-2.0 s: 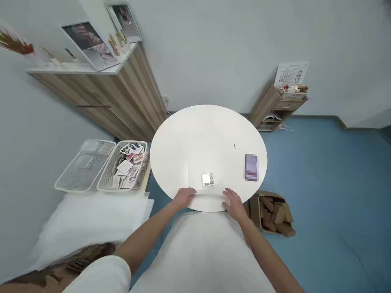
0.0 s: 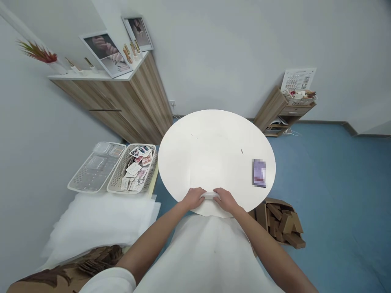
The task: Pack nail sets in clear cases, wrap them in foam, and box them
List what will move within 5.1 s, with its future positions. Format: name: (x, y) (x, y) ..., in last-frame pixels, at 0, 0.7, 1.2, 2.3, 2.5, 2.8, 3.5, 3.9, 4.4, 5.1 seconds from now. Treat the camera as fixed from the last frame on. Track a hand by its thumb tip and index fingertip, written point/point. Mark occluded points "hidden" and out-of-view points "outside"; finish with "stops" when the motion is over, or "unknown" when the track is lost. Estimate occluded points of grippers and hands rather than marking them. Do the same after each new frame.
left hand: (204, 199)/(207, 196) (195, 185)/(195, 189) (204, 192)/(206, 187) (198, 190)/(197, 194) (196, 188)/(193, 192) (193, 189)/(191, 192) (204, 195)/(208, 188) (204, 204)/(207, 197) (193, 185)/(193, 187) (196, 184)/(193, 176)
right hand: (216, 198)/(213, 193) (221, 189)/(217, 192) (222, 192)/(215, 188) (216, 191)/(214, 190) (216, 187)/(215, 186) (218, 185)/(217, 183) (215, 196)/(212, 187) (213, 206)/(211, 197) (217, 186)/(217, 186) (220, 189)/(220, 185)

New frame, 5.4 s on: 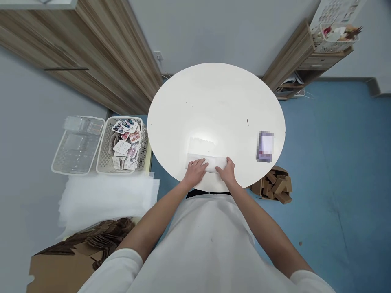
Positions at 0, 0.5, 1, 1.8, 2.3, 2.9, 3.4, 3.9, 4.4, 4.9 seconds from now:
white foam wrapping sheet: (205, 158) (208, 156) (211, 153) (205, 154) (199, 162) (199, 156) (199, 158) (198, 157) (202, 156) (208, 161)
left hand: (204, 171)/(209, 166) (207, 172)/(211, 166) (216, 176)/(218, 162) (207, 175)/(204, 165) (191, 166)/(189, 168) (201, 169)/(200, 168) (200, 174)/(201, 167) (206, 180)/(206, 168) (210, 177)/(210, 164) (204, 168)/(207, 155)
right hand: (218, 167)/(227, 158) (220, 169)/(221, 167) (220, 172)/(214, 165) (216, 167)/(214, 157) (207, 172)/(205, 161) (203, 172)/(201, 163) (204, 168)/(203, 164) (204, 155)/(207, 148) (210, 154)/(208, 154) (217, 169)/(209, 163)

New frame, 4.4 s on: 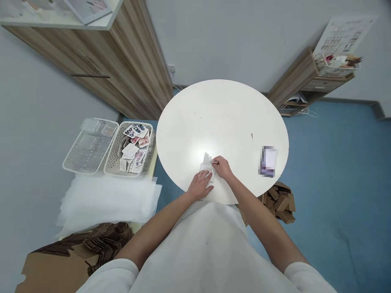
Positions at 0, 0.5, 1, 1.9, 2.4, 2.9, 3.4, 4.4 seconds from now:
white foam wrapping sheet: (207, 166) (212, 172) (213, 173) (207, 172) (204, 172) (175, 155) (167, 147) (167, 149)
left hand: (213, 187)/(213, 174) (207, 178)/(212, 165) (205, 182)/(213, 173) (204, 173)/(201, 169) (202, 177)/(195, 171) (173, 162)/(169, 155) (167, 155)/(162, 146) (160, 173)/(153, 166)
right hand: (214, 164)/(212, 164) (220, 179)/(213, 173) (218, 186)/(214, 173) (215, 173)/(213, 167) (210, 177)/(210, 168) (178, 161)/(183, 152) (170, 154)/(176, 145) (185, 176)/(186, 167)

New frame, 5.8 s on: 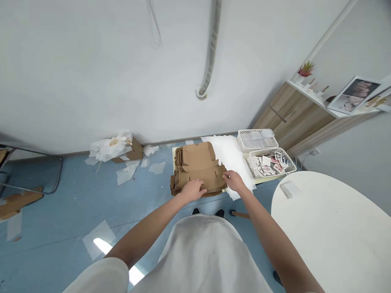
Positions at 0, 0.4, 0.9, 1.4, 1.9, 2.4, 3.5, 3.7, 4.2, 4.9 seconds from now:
brown cardboard mailer box: (200, 167) (200, 166) (200, 165) (202, 166) (209, 172) (298, 197) (351, 267) (359, 266) (347, 262) (348, 257)
left hand: (207, 191)/(205, 186) (204, 184)/(202, 189) (196, 180)/(199, 181) (206, 195)/(208, 198) (199, 174)/(193, 161) (261, 190)/(256, 182) (311, 233)/(306, 226) (305, 253)/(314, 243) (294, 238)/(300, 249) (302, 248)/(327, 247)
right hand: (225, 176)/(222, 176) (224, 172)/(223, 170) (207, 195)/(208, 193) (227, 178)/(227, 172) (243, 185)/(239, 177) (324, 241)/(320, 228) outside outside outside (351, 282)/(340, 276)

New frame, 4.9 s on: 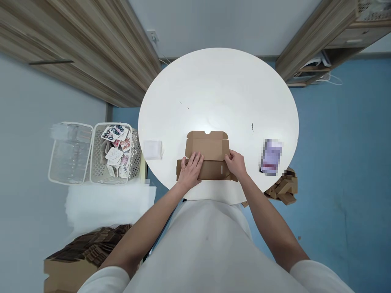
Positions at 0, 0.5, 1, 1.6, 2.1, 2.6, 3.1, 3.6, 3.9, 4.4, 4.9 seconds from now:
brown cardboard mailer box: (208, 157) (203, 175) (197, 177) (198, 178) (197, 178) (196, 179) (195, 181) (199, 178) (202, 183) (204, 184) (210, 180)
left hand: (200, 179)/(205, 157) (196, 189)/(203, 170) (177, 188)/(174, 173) (188, 186)/(183, 176) (183, 182)/(182, 177) (179, 183)/(180, 178) (186, 199)/(185, 170) (193, 198)/(189, 170) (195, 202)/(193, 172) (202, 204)/(199, 174) (205, 202)/(202, 173)
right hand: (228, 156)/(224, 159) (210, 193)/(212, 171) (210, 193)/(209, 171) (206, 193)/(207, 171) (206, 199)/(206, 172) (206, 200)/(205, 173) (206, 199)/(204, 173) (226, 189)/(239, 177) (228, 187)/(232, 178) (232, 187)/(228, 179) (229, 185)/(229, 184)

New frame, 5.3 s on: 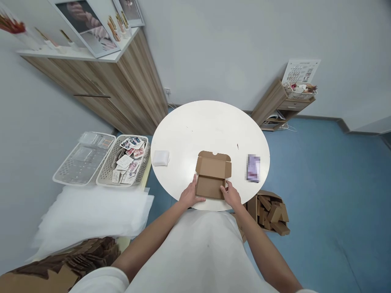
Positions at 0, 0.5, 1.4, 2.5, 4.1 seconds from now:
white foam wrapping sheet: (161, 158) (161, 158) (161, 158) (161, 158) (222, 161)
brown cardboard mailer box: (212, 176) (214, 172) (222, 155) stops
left hand: (205, 200)/(195, 175) (201, 190)/(200, 183) (212, 180)/(207, 167) (154, 163)/(148, 162) (219, 168)/(215, 156)
right hand: (223, 187)/(226, 183) (228, 186)/(227, 184) (234, 179)/(233, 171) (179, 170)/(181, 170) (227, 164)/(229, 160)

